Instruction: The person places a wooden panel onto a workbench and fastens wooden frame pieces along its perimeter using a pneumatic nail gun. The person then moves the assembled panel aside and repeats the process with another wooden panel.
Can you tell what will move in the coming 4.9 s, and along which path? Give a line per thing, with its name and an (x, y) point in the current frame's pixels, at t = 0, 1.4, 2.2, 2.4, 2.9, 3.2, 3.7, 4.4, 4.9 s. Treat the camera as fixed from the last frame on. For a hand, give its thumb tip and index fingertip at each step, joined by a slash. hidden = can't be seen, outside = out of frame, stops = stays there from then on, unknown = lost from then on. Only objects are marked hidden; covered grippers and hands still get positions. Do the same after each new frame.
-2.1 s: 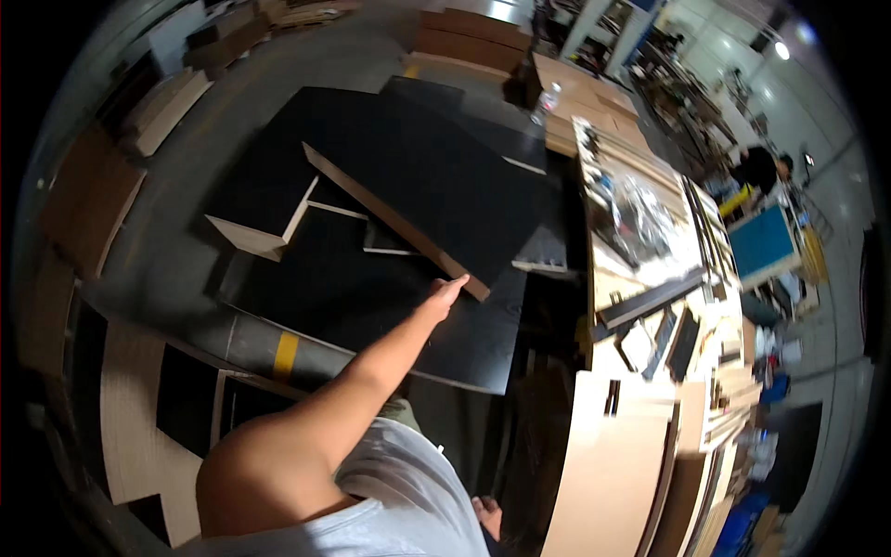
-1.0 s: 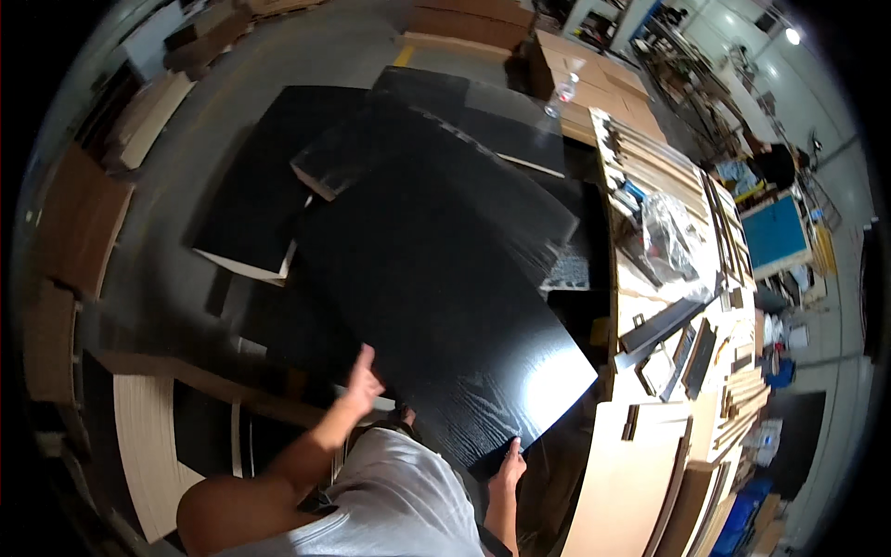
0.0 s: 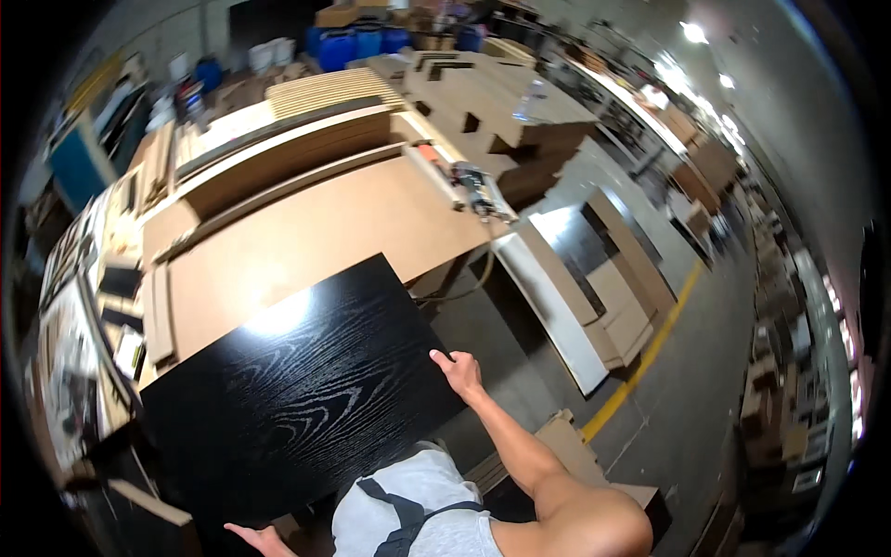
large black wood-grain panel: (299, 390) (335, 284) (320, 231) (323, 254) (335, 276) (335, 264) (342, 244) stops
left hand: (221, 524)/(232, 502) (188, 277)/(171, 276) (194, 246)/(197, 255) (207, 269)/(207, 281) (231, 320)/(216, 329) (239, 300)/(225, 317) (249, 272)/(239, 290) (205, 315)/(222, 322) (218, 319)/(228, 324)
right hand: (433, 351)/(452, 371) (589, 222)/(549, 220) (457, 158)/(462, 164) (434, 168)/(438, 175) (462, 243)/(469, 252) (434, 256)/(453, 265) (451, 240)/(454, 248) (456, 249)/(448, 254) (454, 245)/(442, 249)

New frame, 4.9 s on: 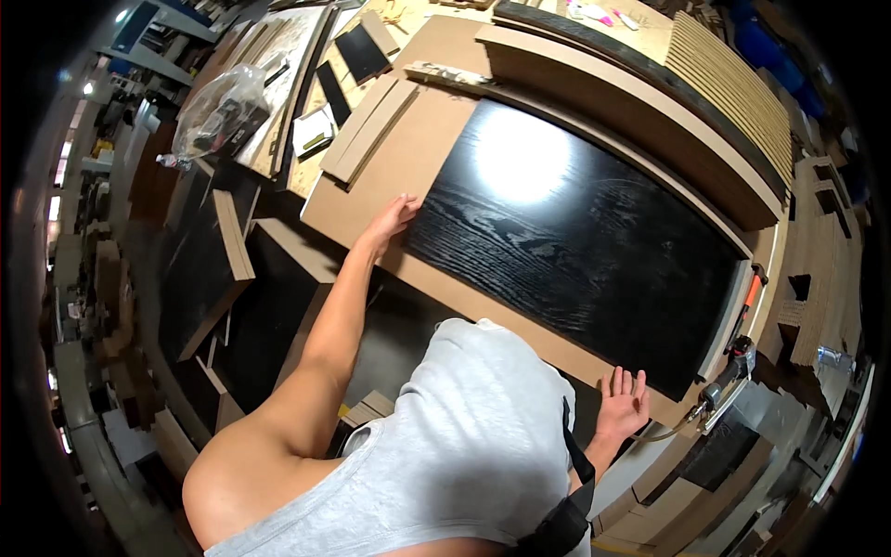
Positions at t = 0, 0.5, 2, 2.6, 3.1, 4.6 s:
long black frame strip: (647, 95) (647, 95) (608, 218) (633, 190) (632, 192) (619, 178)
gray and red pneumatic nail gun: (728, 373) (728, 373) (728, 373) (731, 368) (762, 365) (732, 247)
left hand: (402, 194)/(414, 199) (574, 133)/(562, 101) (618, 249)/(633, 228) (646, 215)/(660, 199) (693, 251)/(705, 235) (630, 205)/(641, 185)
right hand: (645, 390)/(640, 370) (635, 355)/(627, 359) (637, 349)/(624, 360) (708, 382)/(729, 393) (743, 378)/(744, 379) (714, 278)/(710, 265)

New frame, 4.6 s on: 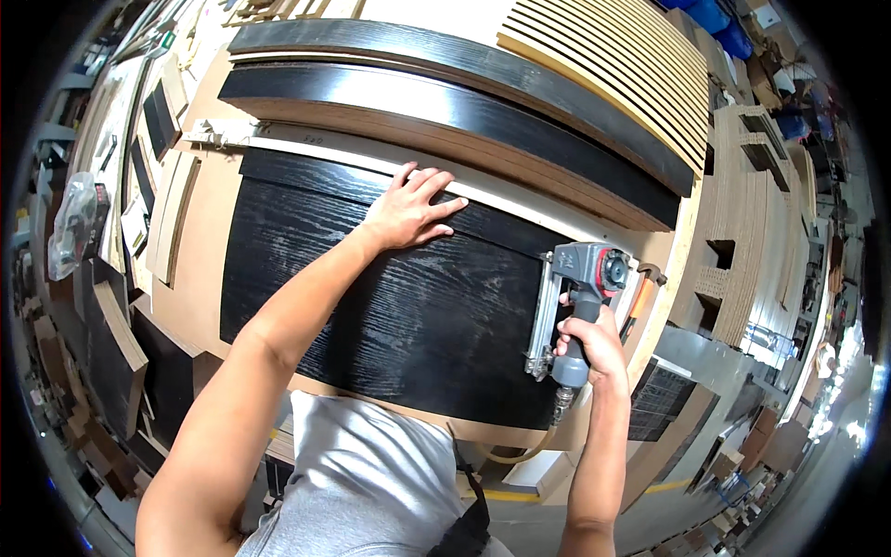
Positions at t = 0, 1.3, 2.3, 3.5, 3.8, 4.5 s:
long black frame strip: (425, 203) (401, 192) (401, 192) (390, 183) (379, 179) (424, 191)
gray and red pneumatic nail gun: (578, 306) (410, 352) (344, 333) (360, 237) (312, 216) (252, 196)
left hand: (450, 230)/(464, 200) (341, 267)/(319, 231) (301, 260)/(293, 215) (278, 174)/(265, 159) (277, 172)/(269, 161) (273, 170)/(273, 161)
right hand: (565, 324)/(564, 300) (426, 361)/(427, 343) (364, 349)/(377, 325) (380, 260)/(390, 236) (336, 244)/(347, 221) (279, 224)/(285, 212)

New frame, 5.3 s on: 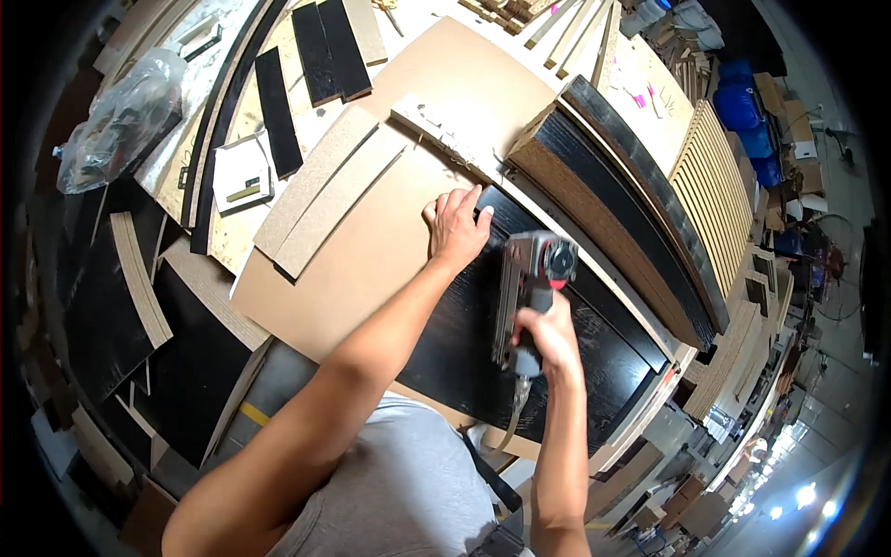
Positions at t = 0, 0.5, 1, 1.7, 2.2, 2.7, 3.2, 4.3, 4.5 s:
gray and red pneumatic nail gun: (532, 292) (510, 447) (500, 474) (560, 496) (616, 456) (616, 440) (622, 452) stops
left hand: (486, 210)/(477, 190) (481, 216)/(466, 184) (461, 199)/(462, 177) (446, 179)/(447, 155) (366, 342)/(330, 316) (394, 334)/(346, 304) (420, 349)/(373, 308) (333, 230)/(306, 170) (326, 232)/(306, 174)
right hand: (516, 319)/(517, 303) (489, 457)/(493, 448) (471, 475)/(475, 474) (544, 490)/(552, 485) (603, 459)/(611, 457) (603, 438)/(621, 438) (565, 443)/(559, 444) (528, 435)/(524, 428) (513, 433)/(511, 425)

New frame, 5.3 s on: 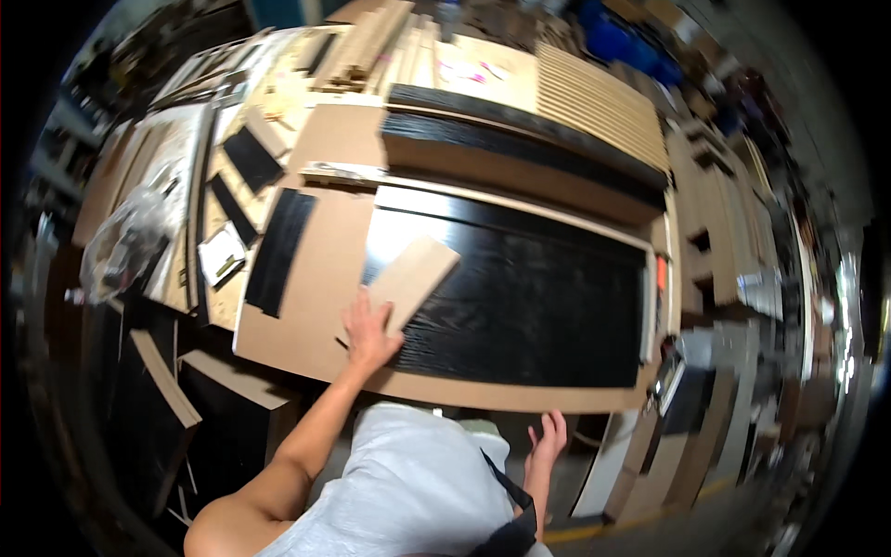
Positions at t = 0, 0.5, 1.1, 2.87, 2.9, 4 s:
gray and red pneumatic nail gun: (667, 369) (667, 369) (667, 369) (665, 298) (665, 298) (657, 344)
short black strip with tan back: (415, 290) (546, 315) (631, 346) (636, 318) stops
left hand: (397, 335)/(386, 304) (502, 348)/(495, 345) (603, 370)/(616, 335) (629, 353)/(635, 312) (629, 353)/(635, 312) (626, 352)/(626, 300)
right hand: (546, 417)/(553, 408) (632, 421)/(634, 416) (654, 397)/(658, 395) (669, 306)/(661, 296) (668, 306)/(661, 296) (656, 357)/(651, 343)

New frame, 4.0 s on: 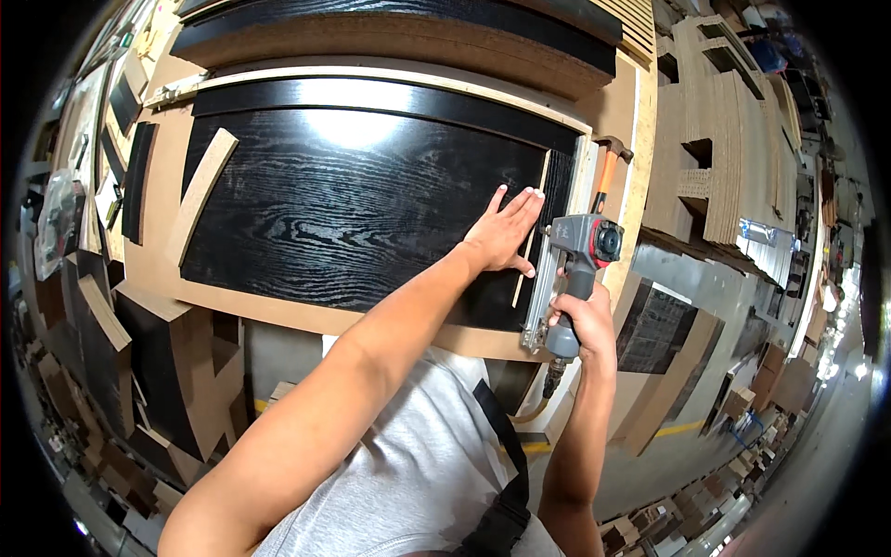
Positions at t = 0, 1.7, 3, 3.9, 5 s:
gray and red pneumatic nail gun: (574, 276) (543, 351) (345, 325) (247, 289) (261, 277)
right hand: (556, 300)/(557, 274) (526, 370)/(531, 347) (332, 353)/(337, 350) (237, 321)/(247, 294) (252, 303)/(266, 282)

